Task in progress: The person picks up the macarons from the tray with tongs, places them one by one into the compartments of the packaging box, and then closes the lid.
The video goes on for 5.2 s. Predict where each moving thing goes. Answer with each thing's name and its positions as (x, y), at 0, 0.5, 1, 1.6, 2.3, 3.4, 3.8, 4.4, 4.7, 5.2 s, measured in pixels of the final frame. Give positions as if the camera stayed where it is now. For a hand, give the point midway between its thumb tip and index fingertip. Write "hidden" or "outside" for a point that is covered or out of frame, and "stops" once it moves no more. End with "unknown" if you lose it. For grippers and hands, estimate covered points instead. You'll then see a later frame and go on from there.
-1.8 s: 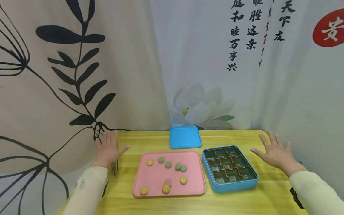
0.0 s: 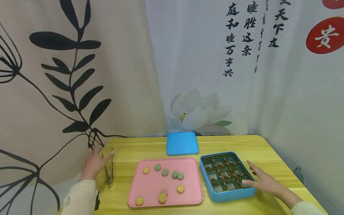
metal tongs: (109, 170) (109, 170) (109, 170) (108, 167) (109, 165) (108, 165) (106, 164) (109, 155) (114, 152) (129, 149)
left hand: (102, 149) (100, 156) (100, 162) (104, 167) (107, 169) (105, 172) (102, 170) (104, 164) (109, 159) (121, 154)

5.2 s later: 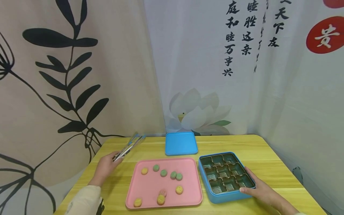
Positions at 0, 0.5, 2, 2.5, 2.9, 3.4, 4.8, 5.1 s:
metal tongs: (127, 149) (138, 156) (151, 179) (153, 179) (154, 179) (153, 180) (181, 171) (195, 176)
green macaron: (173, 175) (173, 175) (173, 175) (173, 175) (173, 175) (172, 174) (200, 167) (214, 173)
left hand: (119, 155) (129, 160) (140, 185) (143, 184) (144, 185) (143, 186) (169, 178) (180, 182)

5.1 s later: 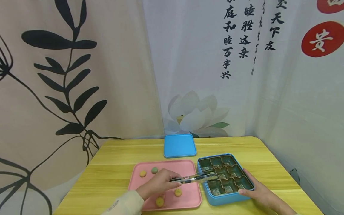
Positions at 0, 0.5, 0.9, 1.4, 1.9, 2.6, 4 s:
metal tongs: (193, 178) (197, 181) (197, 182) (198, 184) (197, 183) (174, 175) (135, 201)
green macaron: (212, 175) (215, 179) (216, 180) (217, 185) (216, 192) stops
left hand: (179, 184) (182, 187) (182, 187) (183, 189) (182, 188) (163, 181) (121, 208)

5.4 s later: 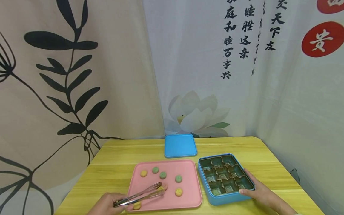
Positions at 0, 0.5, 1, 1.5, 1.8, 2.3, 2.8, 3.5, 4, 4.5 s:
metal tongs: (139, 196) (139, 197) (141, 192) (154, 181) (164, 175) (180, 170) (199, 171) (210, 178) (209, 176) (200, 170)
yellow macaron: (160, 190) (160, 189) (161, 184) (173, 175) (182, 170) (198, 165) (217, 167) (229, 177) (229, 189) (229, 189)
left hand: (128, 204) (126, 204) (128, 200) (141, 189) (150, 184) (167, 177) (184, 178) (194, 185) (193, 182) (186, 176)

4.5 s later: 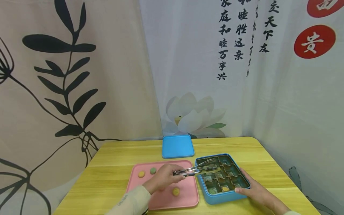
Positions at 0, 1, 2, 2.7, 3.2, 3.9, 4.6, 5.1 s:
metal tongs: (196, 170) (163, 165) (141, 179) (140, 190) (141, 190) (141, 190) (146, 184) (153, 179)
pink macaron: (161, 187) (161, 187) (161, 187) (161, 187) (161, 187) (160, 183) (164, 177) (172, 174)
left hand: (182, 176) (152, 169) (130, 185) (128, 197) (129, 198) (129, 196) (133, 191) (140, 187)

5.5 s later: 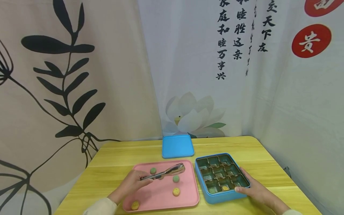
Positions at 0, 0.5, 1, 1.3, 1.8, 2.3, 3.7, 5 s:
metal tongs: (162, 173) (177, 168) (193, 165) (204, 165) (216, 171) (211, 168) (172, 163) (152, 185)
pink macaron: (181, 168) (195, 164) (211, 162) (222, 162) (235, 177) (237, 184) stops
left hand: (149, 182) (164, 176) (180, 172) (189, 173) (201, 175) (196, 172) (160, 168) (139, 191)

